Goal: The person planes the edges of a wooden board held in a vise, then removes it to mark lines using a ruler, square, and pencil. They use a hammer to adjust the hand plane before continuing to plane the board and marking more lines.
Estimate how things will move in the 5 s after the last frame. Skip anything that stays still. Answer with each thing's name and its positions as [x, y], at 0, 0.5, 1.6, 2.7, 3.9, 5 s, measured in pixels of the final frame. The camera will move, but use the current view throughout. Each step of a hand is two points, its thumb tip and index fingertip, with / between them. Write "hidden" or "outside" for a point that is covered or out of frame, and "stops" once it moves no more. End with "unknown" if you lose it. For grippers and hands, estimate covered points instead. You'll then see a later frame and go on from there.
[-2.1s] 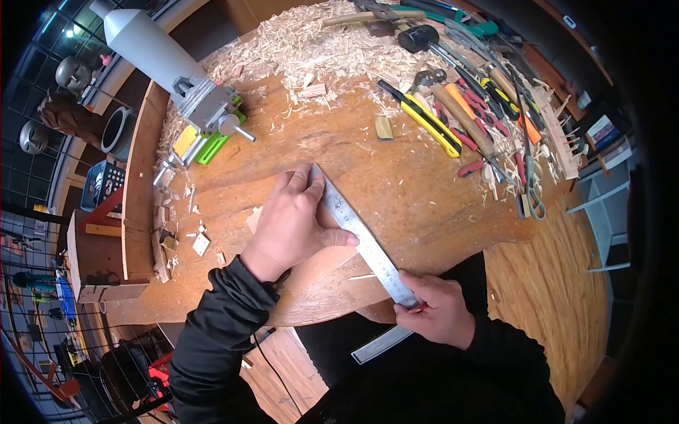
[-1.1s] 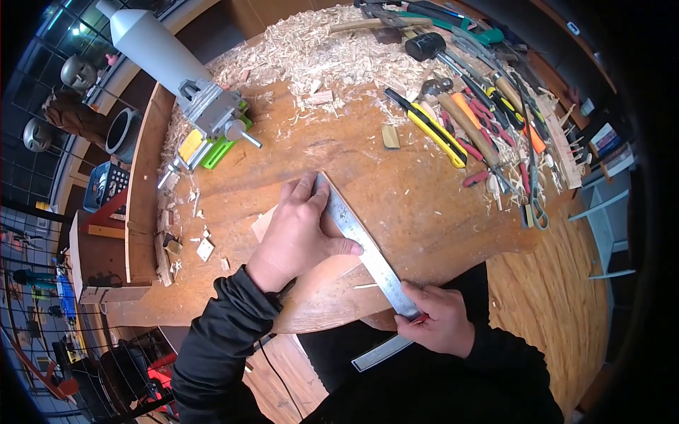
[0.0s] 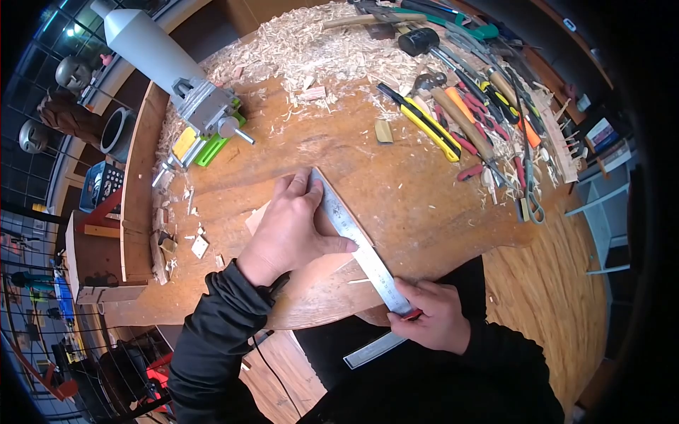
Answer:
steel try square: [372, 265] [372, 265] [369, 261] [361, 255] [327, 284] [309, 299]
red pencil: [412, 315] [411, 314] [370, 182] [363, 188] [392, 207] [392, 276]
thin square wooden board: [312, 232] [312, 232] [312, 232] [312, 232] [320, 221] [321, 234]
left hand: [344, 248]/[315, 182] [344, 249]/[315, 181] [345, 246]/[315, 184] [342, 248]/[313, 183] [318, 276]/[368, 226] [313, 281]/[353, 244]
right hand: [395, 314]/[396, 280] [394, 314]/[396, 279] [352, 182]/[361, 196] [348, 190]/[353, 197] [382, 220]/[374, 206] [372, 281]/[366, 272]

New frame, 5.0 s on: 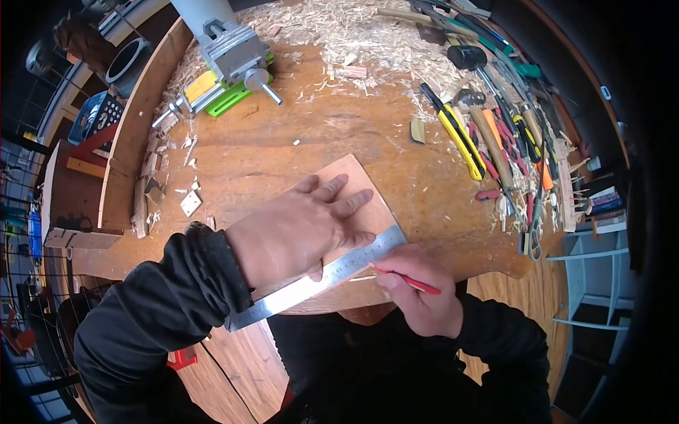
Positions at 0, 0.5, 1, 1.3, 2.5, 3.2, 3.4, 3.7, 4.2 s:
red pencil: [406, 280] [393, 287] stops
right hand: [384, 281]/[381, 270] [377, 287]/[381, 284] stops

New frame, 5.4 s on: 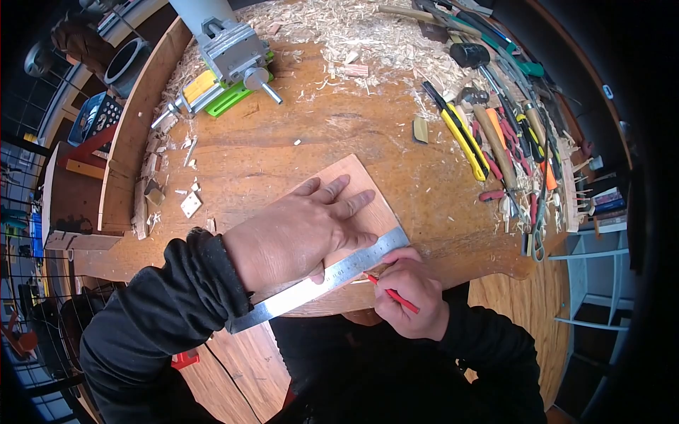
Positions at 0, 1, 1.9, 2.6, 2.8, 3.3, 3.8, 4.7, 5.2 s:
red pencil: [390, 293] [398, 295] [400, 274] [396, 271] stops
left hand: [314, 272]/[368, 237] [313, 271]/[368, 237] [313, 274]/[364, 246] [312, 297]/[355, 252] [310, 294]/[358, 251] stops
right hand: [374, 293]/[385, 288] [380, 293]/[387, 291] [382, 274]/[385, 278] [379, 269]/[383, 272] stops

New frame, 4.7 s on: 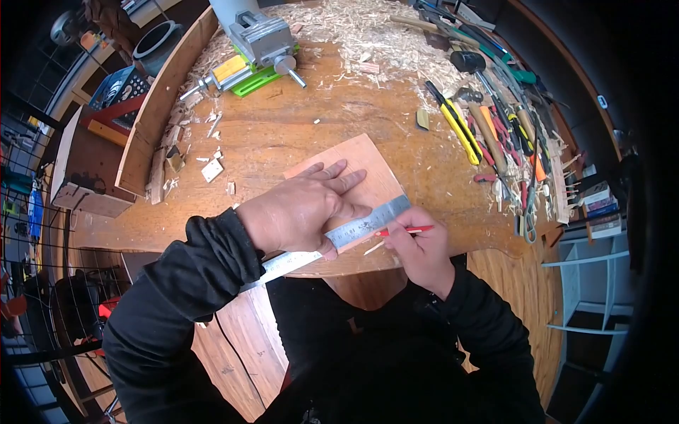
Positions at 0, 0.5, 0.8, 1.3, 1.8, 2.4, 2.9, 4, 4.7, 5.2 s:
steel try square: [316, 251] [316, 250] [316, 249] [316, 249] [316, 249] [326, 237] [317, 230] [296, 246] [276, 253] [272, 256]
red pencil: [404, 230] [402, 228] [400, 227] [401, 226] [432, 226] [445, 231] [411, 216] [411, 219] [396, 211] [390, 208]
right hand: [387, 229]/[391, 233] [385, 226]/[389, 230] [384, 224]/[390, 229] [385, 224]/[390, 229] [418, 217]/[416, 226] [420, 242]/[429, 221] [375, 251]/[404, 199] [379, 255]/[401, 204] [369, 238]/[383, 201] [361, 238]/[376, 203]

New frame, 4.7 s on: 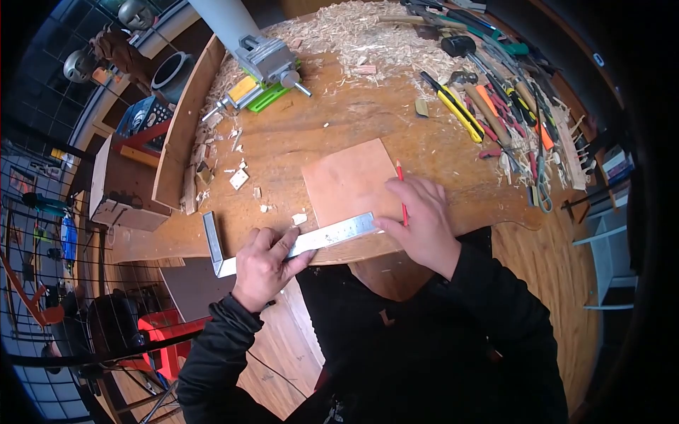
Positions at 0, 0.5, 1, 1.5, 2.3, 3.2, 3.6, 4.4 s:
left hand: [308, 253]/[295, 231] [307, 253]/[295, 231] [309, 249]/[289, 236] [311, 250]/[288, 242] stops

